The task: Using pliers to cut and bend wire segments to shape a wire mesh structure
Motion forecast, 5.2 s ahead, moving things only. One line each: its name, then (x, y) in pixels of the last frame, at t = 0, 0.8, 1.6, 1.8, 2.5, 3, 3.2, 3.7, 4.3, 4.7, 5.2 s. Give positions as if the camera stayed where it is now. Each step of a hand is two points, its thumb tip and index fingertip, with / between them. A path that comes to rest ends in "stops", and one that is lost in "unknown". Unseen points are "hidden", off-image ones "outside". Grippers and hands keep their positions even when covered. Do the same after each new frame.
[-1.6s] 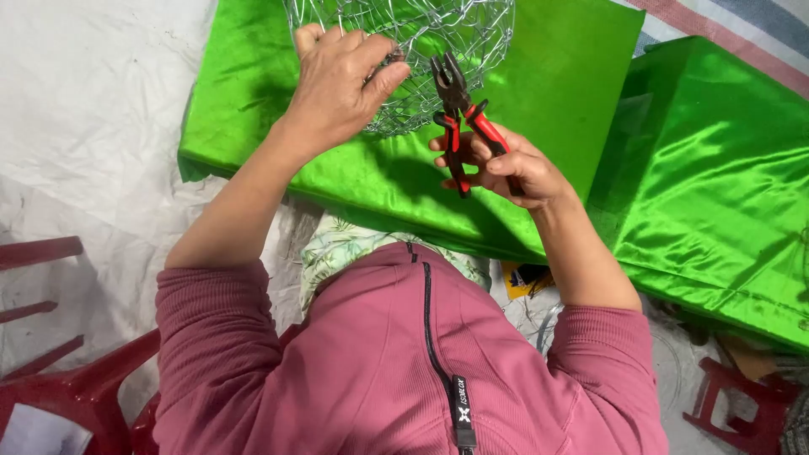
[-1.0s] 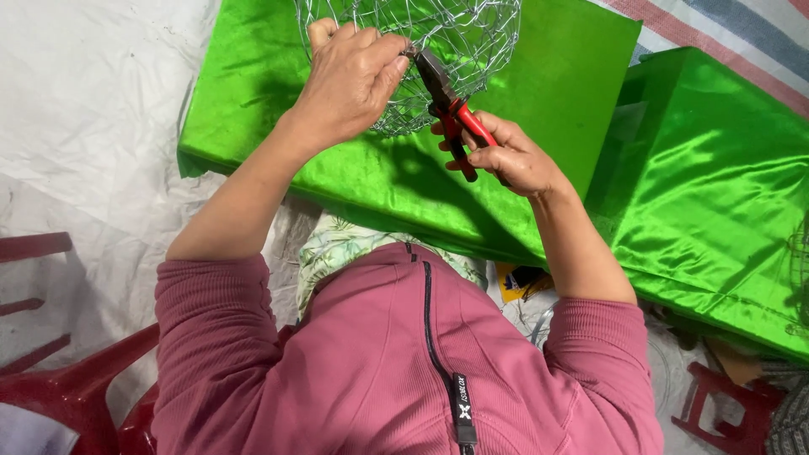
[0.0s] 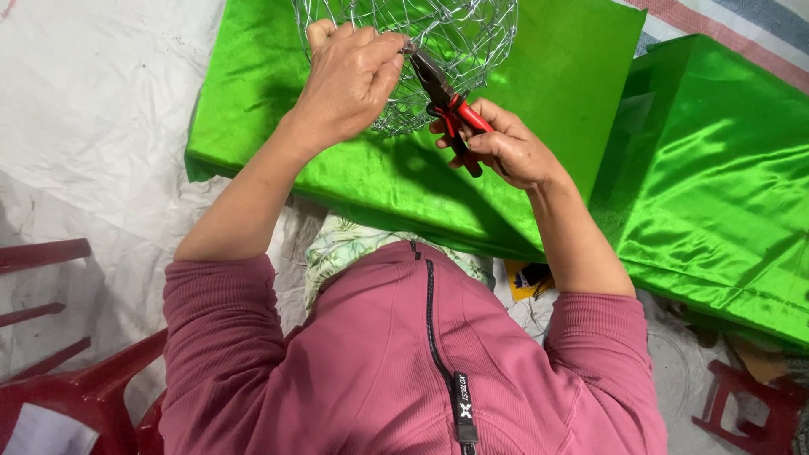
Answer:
silver wire mesh basket: (406, 34) (408, 36) (408, 37) (409, 38) (411, 38) (411, 33) (413, 28) (411, 19) stops
red and black pliers: (450, 107) (459, 96) (455, 91) (454, 91) (458, 95) (467, 117) (469, 106) (469, 94) (476, 93) (470, 88) (476, 95)
left hand: (392, 55)/(400, 64) (393, 55)/(403, 60) (396, 54)/(405, 55) (398, 53)/(409, 46) (397, 49)/(403, 64) (431, 44)/(399, 73) (424, 48)/(397, 64) (413, 54)/(394, 68) (424, 49)/(390, 78) (424, 52)/(395, 74) (408, 38)/(394, 75)
right hand: (467, 147)/(471, 135) (465, 134)/(464, 120) (460, 127)/(458, 81) (468, 127)/(455, 85) (479, 126)/(479, 81) (473, 164)/(449, 120) (472, 157)/(450, 110) (479, 142)/(451, 114) (481, 138)/(460, 117) (476, 131)/(468, 118) (479, 137)/(460, 116)

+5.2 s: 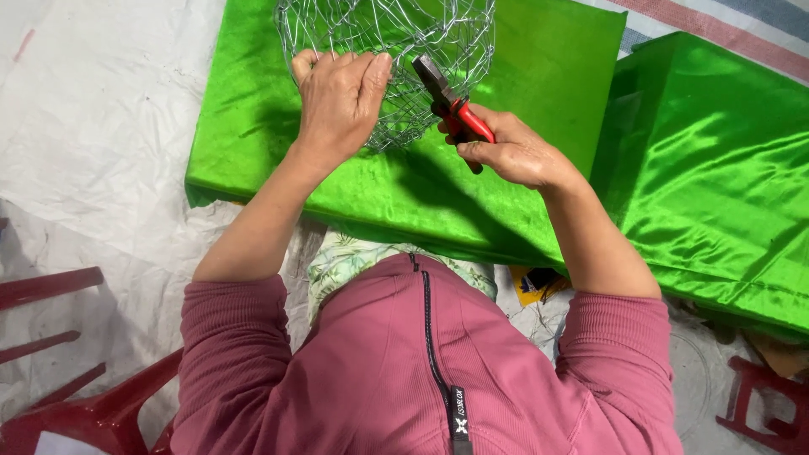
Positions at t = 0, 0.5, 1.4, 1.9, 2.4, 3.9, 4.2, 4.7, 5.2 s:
silver wire mesh basket: (386, 45) (386, 47) (380, 46) (380, 50) (379, 52) (373, 54) (368, 47) stops
red and black pliers: (455, 110) (457, 110) (485, 92) (473, 83) (473, 104) (454, 138) (458, 156) (450, 161) (450, 162)
left hand: (383, 63)/(375, 97) (397, 70)/(375, 101) (386, 69)/(376, 78) (385, 70)/(372, 94) (387, 71)/(369, 100) (365, 106)/(334, 121) (358, 120)/(329, 119) (368, 127)/(332, 126) (365, 123)/(327, 125)
right hand: (461, 150)/(442, 130) (463, 150)/(445, 133) (484, 126)/(470, 99) (466, 122)/(457, 96) (471, 139)/(461, 100) (466, 174)/(436, 143) (471, 195)/(440, 164) (461, 198)/(433, 165) (459, 197)/(435, 163)

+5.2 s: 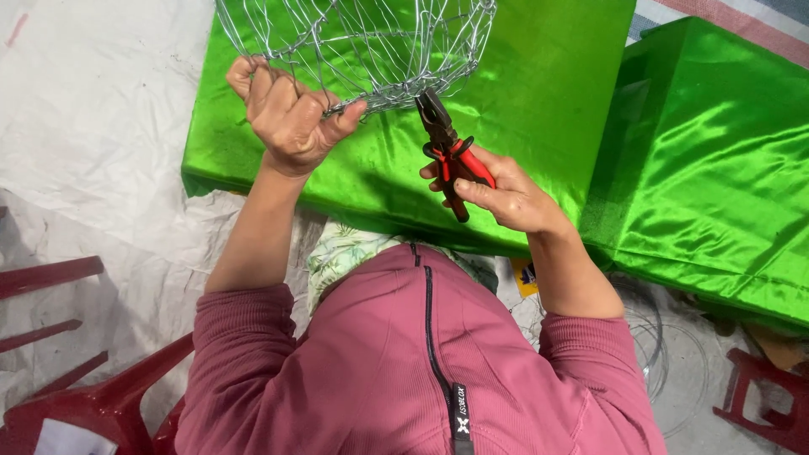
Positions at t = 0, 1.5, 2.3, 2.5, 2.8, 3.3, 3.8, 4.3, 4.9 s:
silver wire mesh basket: (358, 33) (367, 35) (374, 39) (376, 40) (372, 35) (373, 38) (377, 42) (380, 43) (381, 48)
red and black pliers: (449, 150) (459, 139) (462, 130) (464, 128) (468, 123) (470, 121) (468, 124) (469, 127) (462, 142)
left hand: (360, 110)/(321, 112) (382, 98)/(342, 105) (386, 89)/(342, 108) (388, 89)/(343, 108) (386, 84)/(344, 99) (387, 81)/(345, 97) (390, 83)/(348, 99) (388, 93)/(346, 105) (385, 106)/(343, 117)
right hand: (458, 187)/(433, 152) (457, 169)/(445, 141) (466, 148)/(485, 107) (474, 144)/(490, 102) (459, 158)/(473, 101) (463, 160)/(479, 99) (468, 157)/(481, 99) (464, 159)/(463, 113) (474, 176)/(446, 154)

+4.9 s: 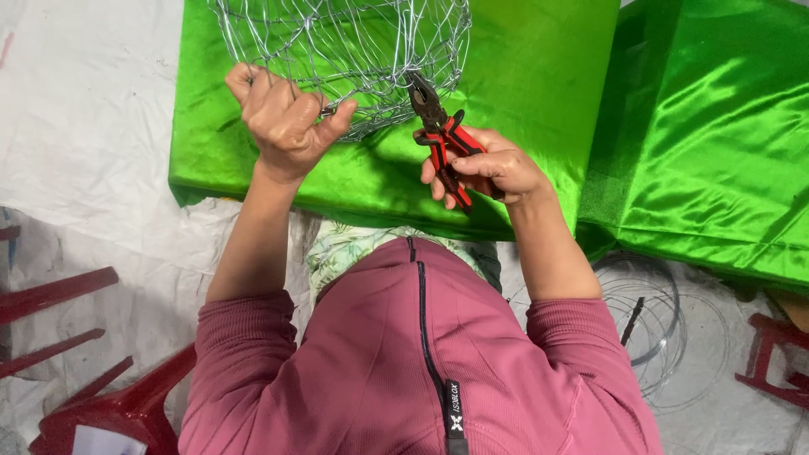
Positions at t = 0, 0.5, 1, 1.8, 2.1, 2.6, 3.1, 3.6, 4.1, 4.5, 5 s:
red and black pliers: (441, 131) (445, 147) (441, 166) (431, 149) (434, 146) (452, 153) (456, 162) (458, 158) (443, 155) (460, 143) (455, 142)
left hand: (353, 103)/(312, 117) (354, 118)/(316, 122) (349, 114)/(310, 125) (353, 105)/(312, 119) (357, 106)/(314, 121) (368, 119)/(324, 126) (375, 122)/(328, 129) (346, 109)/(306, 120) (353, 93)/(311, 102) (350, 78)/(307, 90) (351, 71)/(305, 87)
right hand: (456, 168)/(427, 146) (468, 173)/(421, 157) (465, 200)/(420, 166) (430, 189)/(428, 133) (431, 183)/(428, 132) (459, 191)/(440, 153) (470, 202)/(443, 164) (467, 195)/(445, 159) (453, 184)/(441, 136) (463, 170)/(447, 144) (458, 168)/(446, 145)

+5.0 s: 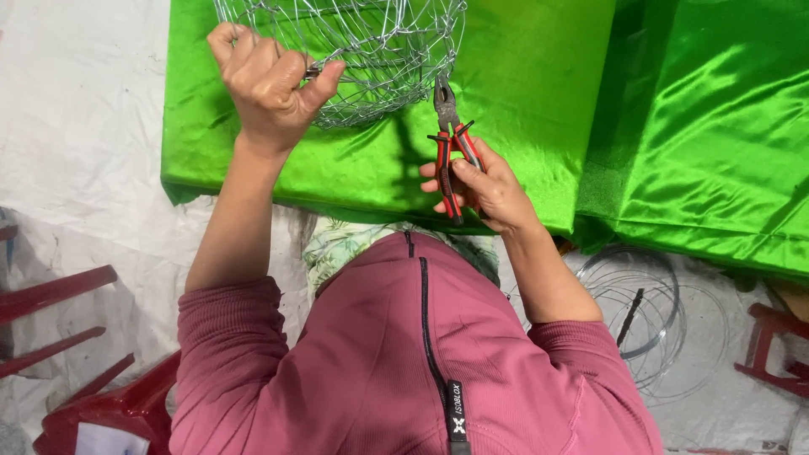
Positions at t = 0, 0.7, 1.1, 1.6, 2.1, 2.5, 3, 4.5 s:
silver wire mesh basket: (339, 28) (341, 24) (341, 23) (342, 25) (341, 17) (345, 31) (344, 33) (382, 33)
red and black pliers: (451, 136) (453, 132) (449, 124) (449, 125) (456, 123) (448, 130) (477, 120) (415, 118)
left hand: (342, 65)/(297, 83) (343, 66)/(297, 83) (344, 64)/(298, 81) (346, 67)/(299, 83) (338, 28)/(301, 53) outside/(256, 52) (250, 2)/(226, 70) (344, 57)/(359, 78)
right hand: (454, 164)/(442, 140) (456, 186)/(445, 132) (450, 174)/(449, 140) (450, 169)/(451, 142) (451, 170)/(453, 137) (444, 176)/(443, 141) (465, 169)/(472, 135) (421, 166)/(418, 134)

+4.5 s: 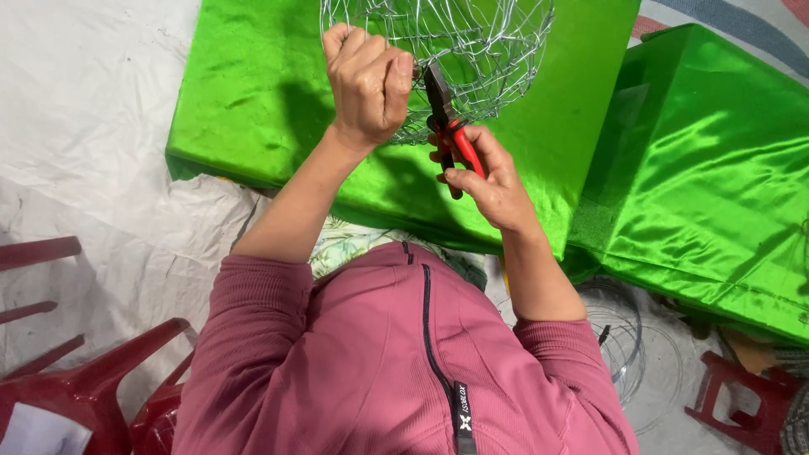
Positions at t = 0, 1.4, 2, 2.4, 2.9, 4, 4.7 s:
red and black pliers: (449, 126) (467, 119) (462, 127) (467, 120) (473, 114) (451, 117) (442, 125)
left hand: (400, 57)/(403, 81) (417, 55)/(411, 77) (423, 53)/(413, 77) (424, 51)/(417, 68) stops
right hand: (448, 172)/(448, 142) (467, 164)/(482, 119) (473, 177)/(457, 125) (480, 164)/(469, 110) (487, 160)/(476, 102) (464, 161)/(452, 119) (453, 157)/(441, 128)

